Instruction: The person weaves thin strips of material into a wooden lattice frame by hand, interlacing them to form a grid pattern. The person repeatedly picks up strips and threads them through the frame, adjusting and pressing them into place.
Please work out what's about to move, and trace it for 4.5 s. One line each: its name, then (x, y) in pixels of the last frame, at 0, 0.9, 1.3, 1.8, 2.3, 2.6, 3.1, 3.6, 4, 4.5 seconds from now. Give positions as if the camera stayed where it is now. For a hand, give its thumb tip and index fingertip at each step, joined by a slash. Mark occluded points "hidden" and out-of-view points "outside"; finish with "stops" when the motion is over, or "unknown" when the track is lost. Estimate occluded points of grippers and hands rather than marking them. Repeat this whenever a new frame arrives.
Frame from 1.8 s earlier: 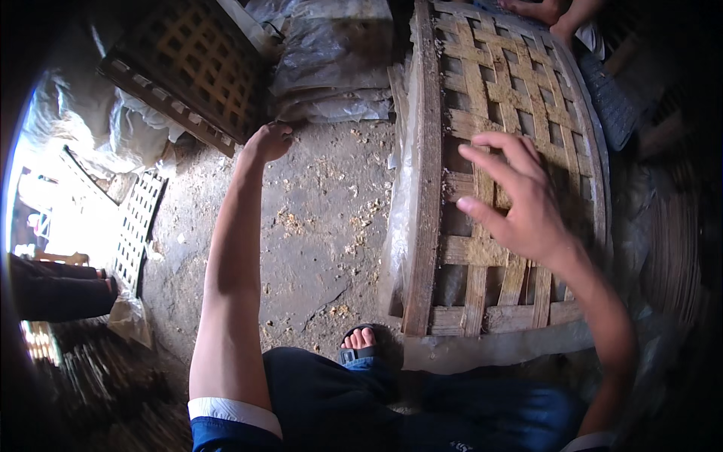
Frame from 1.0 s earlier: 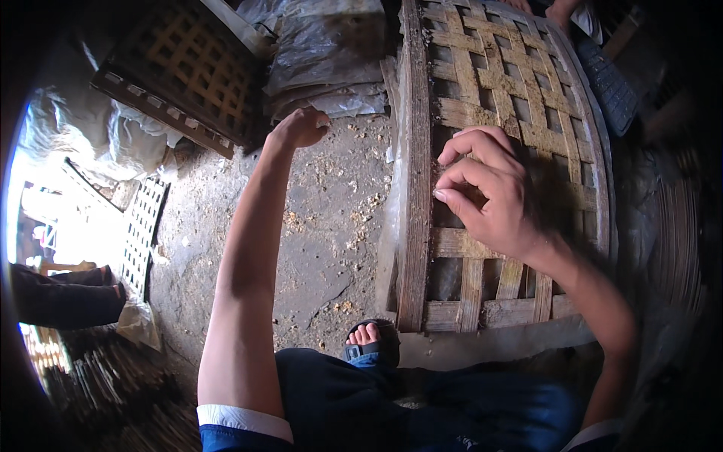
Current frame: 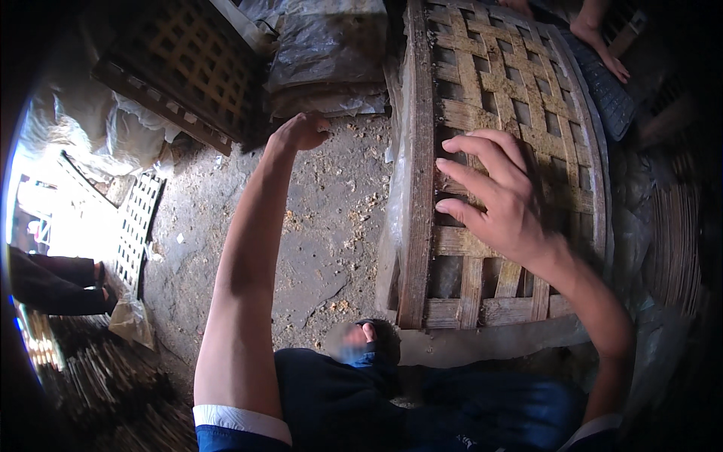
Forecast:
woven bamboo lattice frame: (506, 149) (506, 149) (506, 149) (506, 149) (521, 164) (517, 161) (521, 156) stops
left hand: (325, 134)/(329, 124) (325, 96)/(324, 86) (401, 42)/(391, 23) (431, 75)/(418, 34) (445, 79)/(426, 33) (442, 86)/(427, 39) (444, 83)/(434, 41) stops
right hand: (450, 203)/(446, 170) (506, 182)/(508, 115) (574, 123)/(571, 98) (579, 129)/(589, 97) (555, 133)/(562, 99) (542, 137)/(542, 94) (480, 142)/(479, 114) (490, 124)/(492, 112) (494, 115)/(493, 107) (492, 132)/(495, 126)

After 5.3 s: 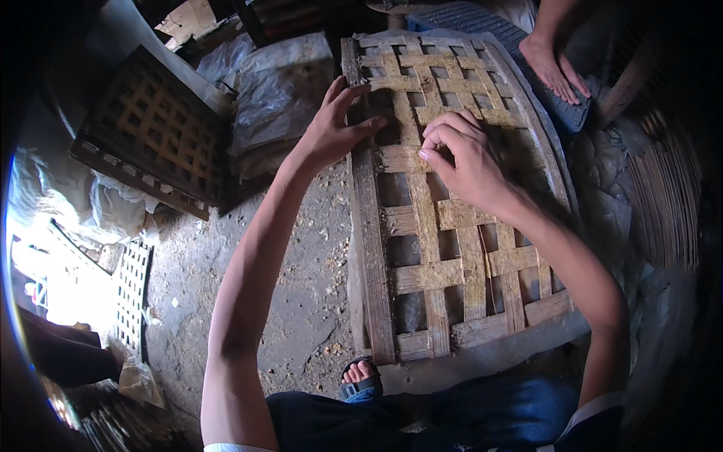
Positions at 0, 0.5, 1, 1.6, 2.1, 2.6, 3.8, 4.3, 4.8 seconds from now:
woven bamboo lattice frame: (459, 185) (457, 182) (457, 176) (457, 176) (447, 177) (451, 173) (457, 183) stops
left hand: (384, 125)/(366, 85) (374, 108)/(355, 70) (377, 103)/(360, 70) (383, 109)/(370, 73) (381, 113)/(367, 77) (382, 110)/(369, 75) (373, 108)/(358, 75) (375, 106)/(362, 75) (375, 103)/(366, 74)
right hand: (426, 152)/(436, 149) (425, 158)/(434, 157) (488, 87)/(489, 81) (379, 22)/(371, 46) (394, 55)/(396, 43) (465, 51)/(483, 43) (534, 116)/(532, 83) (530, 130)/(525, 111) (531, 128)/(530, 120)

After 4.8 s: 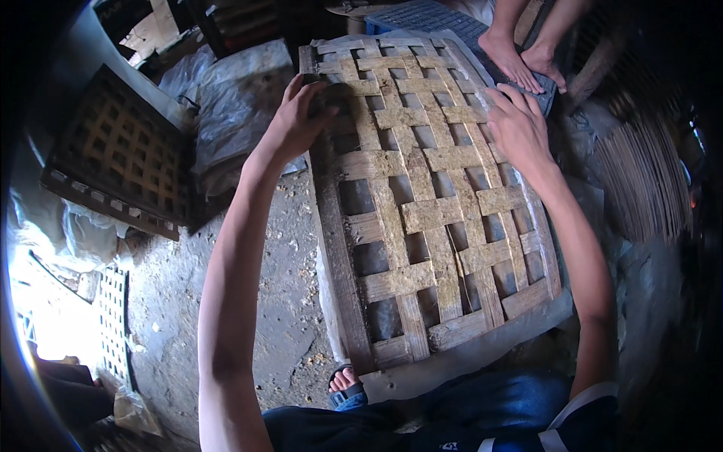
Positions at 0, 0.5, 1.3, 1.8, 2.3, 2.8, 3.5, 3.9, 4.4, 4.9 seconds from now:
right hand: (496, 121)/(494, 114) (535, 139)/(535, 137) (514, 169)/(519, 135) (519, 164)/(523, 154) (522, 166)/(525, 153) (526, 176)/(522, 165) (541, 171)/(527, 167) (510, 192)/(501, 176) (473, 165)/(465, 135) (431, 229)/(420, 199)

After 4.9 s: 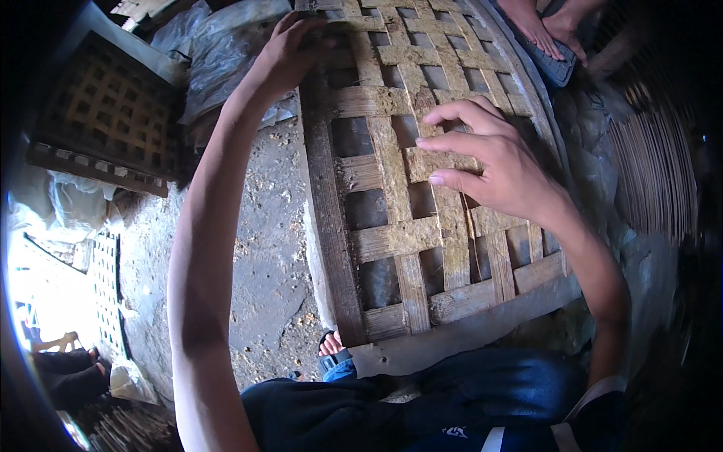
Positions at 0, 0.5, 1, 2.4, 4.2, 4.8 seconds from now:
left hand: (326, 41)/(323, 20) (325, 44)/(316, 22) (331, 41)/(320, 19) (334, 34)/(325, 20) (315, 98)/(316, 43) (337, 114)/(345, 72)
right hand: (438, 180)/(427, 145) (436, 173)/(436, 148) (385, 202)/(364, 154) (367, 172)/(363, 159) (429, 131)/(423, 84) (429, 132)/(426, 88)

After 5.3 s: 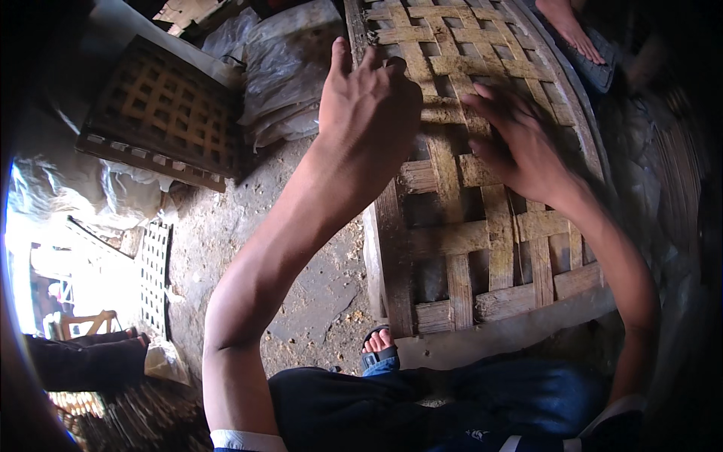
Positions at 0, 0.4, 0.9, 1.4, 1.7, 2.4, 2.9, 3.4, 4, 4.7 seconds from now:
left hand: (398, 117)/(398, 97) (386, 105)/(385, 97) (386, 104)/(387, 96) (291, 46)/(307, 44) (275, 139)/(277, 122) (377, 48)/(373, 29) (373, 48)/(370, 41) (369, 44)/(366, 40) (287, 126)/(292, 115) (376, 51)/(368, 47)

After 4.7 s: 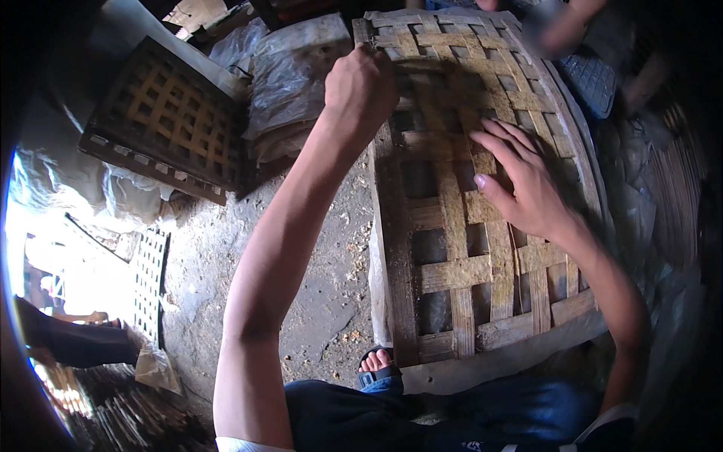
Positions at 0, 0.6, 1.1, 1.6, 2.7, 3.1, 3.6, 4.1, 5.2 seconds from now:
left hand: (390, 76)/(382, 70) (384, 73)/(385, 75) (280, 94)/(312, 93) (361, 81)/(352, 65) (378, 85)/(379, 80) (307, 106)/(316, 109) (370, 86)/(379, 69) (374, 86)/(380, 80) (383, 104)/(390, 86)

